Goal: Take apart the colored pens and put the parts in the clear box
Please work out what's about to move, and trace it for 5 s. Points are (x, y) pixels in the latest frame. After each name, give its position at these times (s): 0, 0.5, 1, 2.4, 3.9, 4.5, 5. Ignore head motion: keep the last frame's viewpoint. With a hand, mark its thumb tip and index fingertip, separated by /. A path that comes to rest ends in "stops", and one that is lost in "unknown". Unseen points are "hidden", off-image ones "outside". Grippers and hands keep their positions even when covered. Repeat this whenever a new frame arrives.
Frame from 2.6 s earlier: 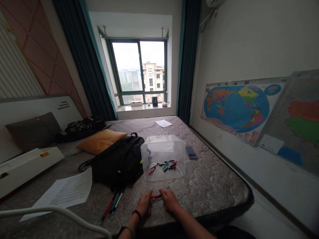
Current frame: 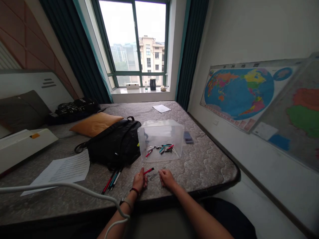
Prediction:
red pen: (149, 171) (150, 171) (155, 171) (168, 144) stops
left hand: (144, 167)/(145, 178) (144, 167)/(146, 180) (147, 171)/(149, 181) (149, 175)/(150, 175) (155, 150)/(154, 152) (121, 182)/(120, 182) (122, 181)/(120, 177)
right hand: (158, 171)/(160, 178) (168, 161)/(168, 170) (158, 170)/(159, 174) (165, 170)/(167, 175) (179, 169)/(178, 164) stops

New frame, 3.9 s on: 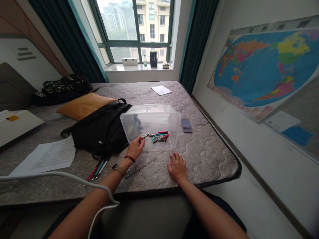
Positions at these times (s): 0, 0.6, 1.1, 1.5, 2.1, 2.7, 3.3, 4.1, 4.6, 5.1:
white pen with black grip: (102, 169) (102, 169) (103, 167) (108, 163) (139, 165) (142, 166) stops
left hand: (145, 141)/(144, 142) (103, 174)/(103, 174) (106, 172)/(105, 168) (109, 165)/(109, 161) (136, 169)/(139, 165) (141, 170)/(141, 167) (142, 172)/(144, 169) stops
right hand: (171, 162)/(170, 157) (171, 162)/(170, 158) (170, 162)/(170, 157) (170, 162)/(171, 157) (170, 162)/(171, 158) (146, 161)/(149, 171) stops

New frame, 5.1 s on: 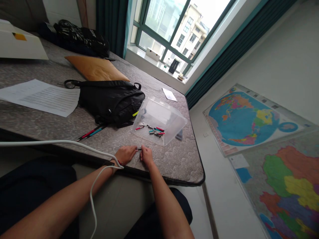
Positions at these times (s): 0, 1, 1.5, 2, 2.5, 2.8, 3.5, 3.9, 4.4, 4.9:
right hand: (143, 145)/(141, 155) (152, 134)/(151, 142) (144, 144)/(143, 151) (141, 144)/(141, 151) (143, 143)/(142, 149) (143, 143)/(141, 150) (143, 142)/(142, 151) (141, 144)/(142, 153) (140, 145)/(141, 150) (142, 144)/(141, 150)

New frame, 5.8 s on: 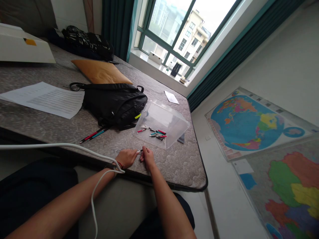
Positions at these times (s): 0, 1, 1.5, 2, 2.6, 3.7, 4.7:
left hand: (138, 153)/(135, 154) (138, 153)/(135, 155) (138, 153)/(136, 154) (135, 153)/(138, 149) (134, 150)/(137, 148) (139, 156)/(138, 156) (135, 152)/(136, 154)
right hand: (143, 147)/(143, 152) (144, 149)/(144, 151) (143, 152)/(143, 150) (151, 149)/(151, 149) (149, 148)/(149, 148) (141, 153)/(141, 156) (159, 146)/(155, 149)

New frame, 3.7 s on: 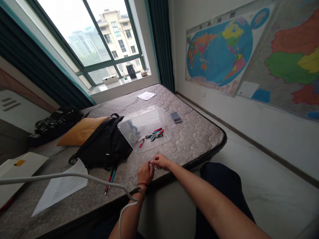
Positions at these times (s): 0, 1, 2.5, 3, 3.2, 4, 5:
right hand: (151, 162)/(153, 164) (160, 144)/(159, 149) (159, 155)/(161, 157) (155, 145)/(153, 153) (147, 162)/(149, 164) (153, 142)/(155, 139) (149, 167)/(150, 168)

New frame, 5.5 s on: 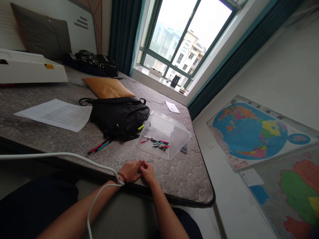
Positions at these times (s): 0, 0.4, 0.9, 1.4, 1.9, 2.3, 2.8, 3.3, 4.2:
white pen with black grip: hidden (145, 161) (143, 161) (138, 164) (141, 163) (141, 164) (141, 164) (141, 162) (143, 159)
left hand: (140, 173)/(144, 163) (141, 165)/(141, 161) (140, 163)/(140, 160) (140, 164)/(142, 159) (140, 163)/(139, 166) (139, 166)/(138, 167) (141, 166)/(140, 166) (139, 160)/(137, 165) (140, 163)/(141, 162)
right hand: (139, 165)/(140, 168) (154, 161)/(152, 163) (147, 161)/(146, 163) (139, 168)/(138, 168) (145, 156)/(143, 159) (148, 159)/(144, 166) (146, 159)/(145, 165) (160, 159)/(153, 162) (143, 159)/(141, 163)

